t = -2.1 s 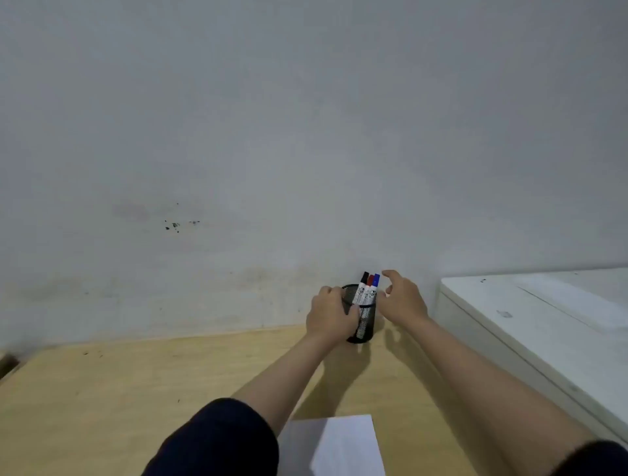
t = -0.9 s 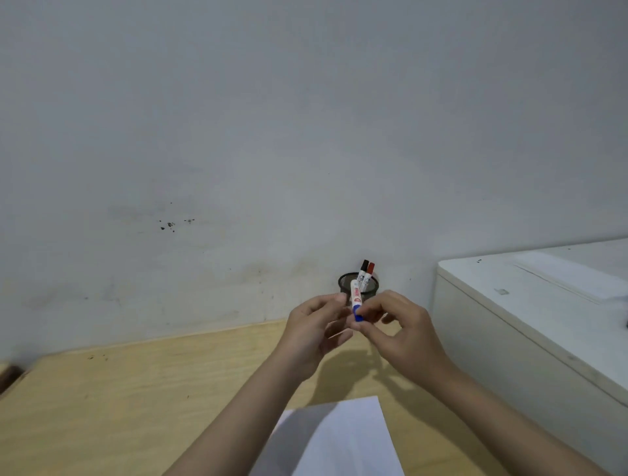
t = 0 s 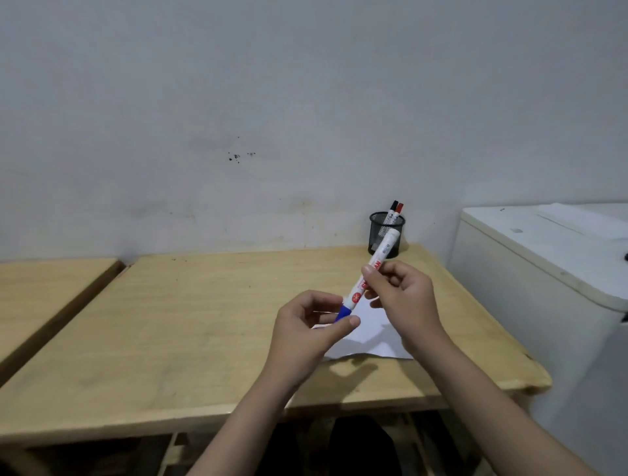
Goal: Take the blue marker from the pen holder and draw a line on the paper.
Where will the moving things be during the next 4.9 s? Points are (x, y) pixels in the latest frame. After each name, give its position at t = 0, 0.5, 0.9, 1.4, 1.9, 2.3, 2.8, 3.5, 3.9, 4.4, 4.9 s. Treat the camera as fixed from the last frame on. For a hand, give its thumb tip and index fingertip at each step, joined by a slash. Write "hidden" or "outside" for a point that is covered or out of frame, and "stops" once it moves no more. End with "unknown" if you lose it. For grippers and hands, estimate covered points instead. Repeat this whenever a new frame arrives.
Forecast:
blue marker: (370, 272) (354, 266) (380, 255) (366, 261) (333, 276) (326, 282) (324, 283) (335, 278) (334, 272) (343, 272) (350, 248)
blue marker cap: (343, 314) (312, 304) (286, 276) (287, 276) (282, 255) (282, 255) (282, 255) (282, 255) (282, 255) (292, 249) (302, 219)
left hand: (358, 319)/(346, 306) (315, 309)/(323, 311) (288, 284)/(292, 275) (285, 292)/(282, 277) (307, 321)/(299, 310) (305, 321)/(298, 313) (305, 320)/(299, 311) (299, 306)/(294, 300) (289, 291)/(292, 289) (296, 267)/(299, 261) (300, 241)/(302, 239)
right hand: (364, 267)/(364, 274) (329, 274)/(328, 282) (359, 255)/(357, 262) (343, 261)/(345, 266) (309, 279)/(315, 281) (299, 284)/(314, 288) (299, 287)/(312, 291) (308, 271)/(317, 277) (310, 264)/(312, 267) (323, 262)/(322, 266) (324, 238)/(324, 240)

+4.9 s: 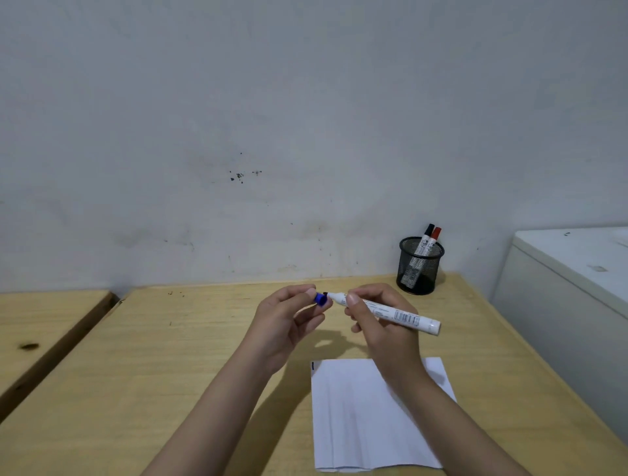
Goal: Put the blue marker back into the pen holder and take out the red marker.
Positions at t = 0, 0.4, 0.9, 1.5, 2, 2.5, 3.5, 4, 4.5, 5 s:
blue marker: (385, 312) (394, 321) (397, 319) (385, 292) (448, 223) (435, 254) (425, 257) stops
red marker: (423, 258) (423, 258) (423, 258) (423, 258) (423, 258) (423, 258) (409, 263) (381, 328) (394, 362) (440, 343)
blue marker cap: (320, 298) (327, 313) (331, 318) (368, 264) (480, 180) (444, 230) (434, 231) stops
red marker cap: (436, 233) (436, 233) (436, 233) (436, 233) (436, 233) (436, 233) (416, 268) (359, 363) (331, 404) (331, 378)
left hand: (316, 293)/(318, 288) (322, 299)/(323, 298) (319, 303)/(321, 300) (359, 265)/(362, 256) (418, 254)/(409, 239) (421, 247)/(408, 250) (418, 253)/(418, 255) (364, 364)/(363, 359) (347, 413)/(344, 393) (331, 380)/(334, 379)
right hand: (349, 296)/(349, 299) (354, 306)/(356, 313) (345, 316)/(346, 310) (372, 293)/(373, 267) (461, 200)/(478, 173) (434, 246)/(442, 226) (411, 270)/(416, 263) (381, 332)/(390, 324) (356, 372)/(349, 382) (399, 350)/(388, 355)

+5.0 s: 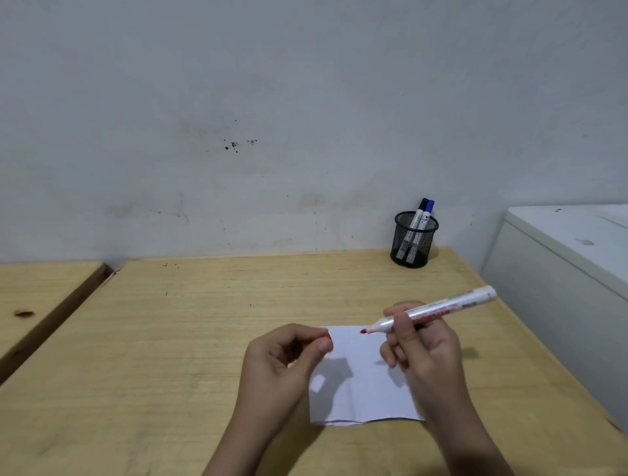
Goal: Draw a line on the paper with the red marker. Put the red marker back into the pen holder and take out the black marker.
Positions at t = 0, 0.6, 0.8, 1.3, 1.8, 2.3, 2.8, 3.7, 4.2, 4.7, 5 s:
red marker: (432, 310) (429, 312) (428, 308) (355, 300) (348, 317) (343, 315) (366, 307) (399, 287) (413, 283) (379, 251) (422, 236)
red marker cap: (327, 340) (313, 300) (312, 303) (312, 303) (312, 303) (312, 303) (312, 303) (330, 276) (344, 277) (354, 230) (423, 193)
left hand: (327, 342)/(330, 340) (319, 310)/(315, 302) (314, 312)/(305, 294) (315, 360)/(311, 349) (315, 359)/(313, 354) (314, 358)/(313, 354) (310, 330)/(307, 334) (323, 275)/(326, 271) (339, 275)/(346, 272) (352, 222)/(350, 199) (410, 187)/(402, 176)
right hand: (393, 313)/(382, 317) (391, 312)/(388, 317) (387, 309)/(384, 312) (312, 296)/(327, 306) (315, 315)/(331, 331) (316, 320)/(330, 330) (328, 293)/(340, 305) (358, 279)/(361, 278) (359, 282)/(364, 276) (373, 262)/(388, 244) (416, 227)/(433, 191)

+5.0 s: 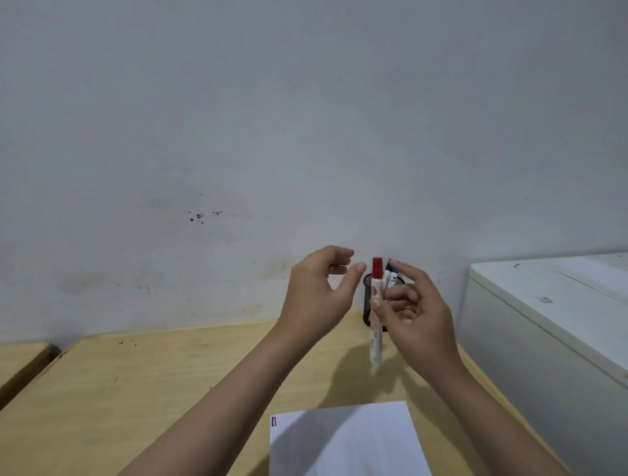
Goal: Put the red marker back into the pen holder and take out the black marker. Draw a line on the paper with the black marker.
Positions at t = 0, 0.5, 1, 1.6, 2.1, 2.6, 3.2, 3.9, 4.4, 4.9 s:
red marker: (377, 313) (403, 262) (392, 291) stops
black marker: (387, 276) (387, 276) (383, 284) (379, 282) (358, 270) (340, 319) (347, 324) (348, 339) (343, 350) (317, 390)
red marker cap: (377, 267) (412, 235) (397, 265) stops
black marker cap: (390, 265) (390, 265) (387, 263) (380, 262) (354, 282) (299, 372) (301, 366) (250, 375) (267, 386) (265, 390)
left hand: (363, 263)/(355, 251) (380, 283)/(368, 281) (383, 281)/(371, 285) (382, 282)/(370, 282) (360, 270)/(364, 278) (318, 341)/(326, 343) (300, 374)/(304, 368) (252, 379)/(262, 369) (270, 398)/(263, 377) (281, 469)/(276, 446)
right hand: (374, 300)/(386, 265) (408, 248)/(408, 226) (391, 262)/(398, 259) (381, 261)/(379, 260) (358, 285)/(357, 278) (329, 319)/(335, 321) (301, 346)/(304, 362) (308, 351)/(309, 357) (302, 368)/(304, 374) (268, 404)/(282, 400)

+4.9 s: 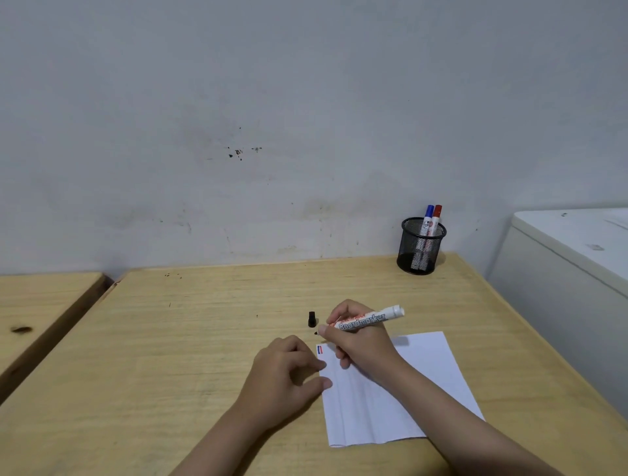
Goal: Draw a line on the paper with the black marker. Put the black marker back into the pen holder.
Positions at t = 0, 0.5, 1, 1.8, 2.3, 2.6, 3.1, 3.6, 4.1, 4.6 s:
black marker: (362, 321) (363, 328) (358, 327) (389, 313) (388, 311) (389, 312) (402, 299) (389, 291) (450, 247) (445, 219)
black marker cap: (312, 319) (312, 319) (312, 319) (317, 314) (327, 299) (334, 306) (340, 295) (351, 269) (461, 201) (458, 192)
left hand: (333, 383)/(326, 365) (329, 381)/(324, 370) (328, 379)/(323, 372) (313, 315)/(329, 300) (321, 306)/(328, 297) (329, 311)/(335, 303) (340, 301)/(342, 289) (353, 272)/(355, 250) (429, 221)/(418, 200) (428, 226)/(418, 219)
right hand: (318, 330)/(331, 327) (328, 324)/(341, 341) (329, 328)/(341, 341) (354, 297)/(368, 308) (362, 294)/(364, 304) (362, 295)/(366, 307) (365, 282)/(371, 298) (365, 300)/(366, 314) (448, 229)/(475, 177) (447, 206)/(456, 187)

